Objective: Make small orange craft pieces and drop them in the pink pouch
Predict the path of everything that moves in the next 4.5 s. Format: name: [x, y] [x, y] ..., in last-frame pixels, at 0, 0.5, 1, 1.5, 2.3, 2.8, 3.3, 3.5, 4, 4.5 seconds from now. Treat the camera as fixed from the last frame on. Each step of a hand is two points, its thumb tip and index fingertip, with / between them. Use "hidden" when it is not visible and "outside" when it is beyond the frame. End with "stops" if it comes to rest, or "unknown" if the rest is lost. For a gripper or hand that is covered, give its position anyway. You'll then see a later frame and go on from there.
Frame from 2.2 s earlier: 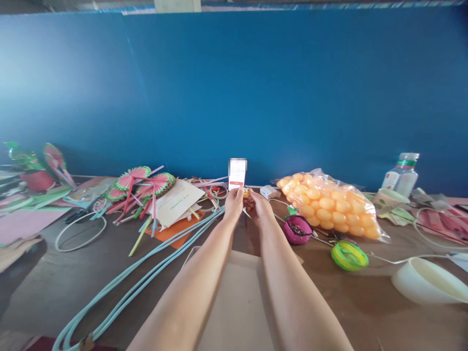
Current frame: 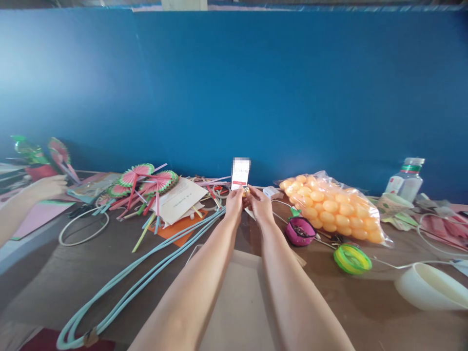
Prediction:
left hand: [244, 184]/[245, 190] [244, 183]/[248, 191] [244, 182]/[250, 190] [249, 186]/[250, 189] stops
right hand: [246, 193]/[246, 185] [247, 190]/[247, 185] [250, 188]/[248, 185] [250, 188]/[249, 187] [250, 189]/[249, 187] [255, 188]/[255, 190] [255, 185]/[254, 190] [254, 187]/[255, 190] stops

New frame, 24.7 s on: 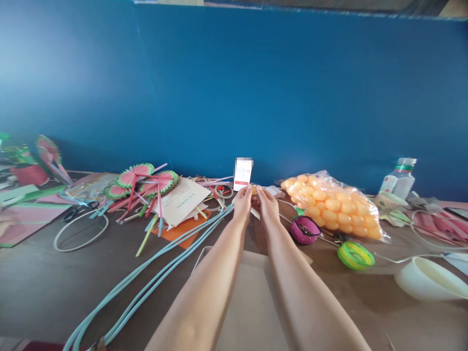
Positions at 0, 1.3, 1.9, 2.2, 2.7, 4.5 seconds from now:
small orange craft piece: [254, 190] [254, 186] [254, 184] [257, 182] [258, 178] [242, 187]
left hand: [254, 183]/[255, 187] [252, 181]/[256, 181] [249, 179]/[253, 177] [255, 178]/[256, 173] [255, 173]/[258, 170] [236, 180]/[242, 185]
right hand: [257, 185]/[254, 187] [255, 185]/[254, 177] [254, 186]/[254, 178] [257, 183]/[256, 175] [259, 180]/[257, 171] unknown

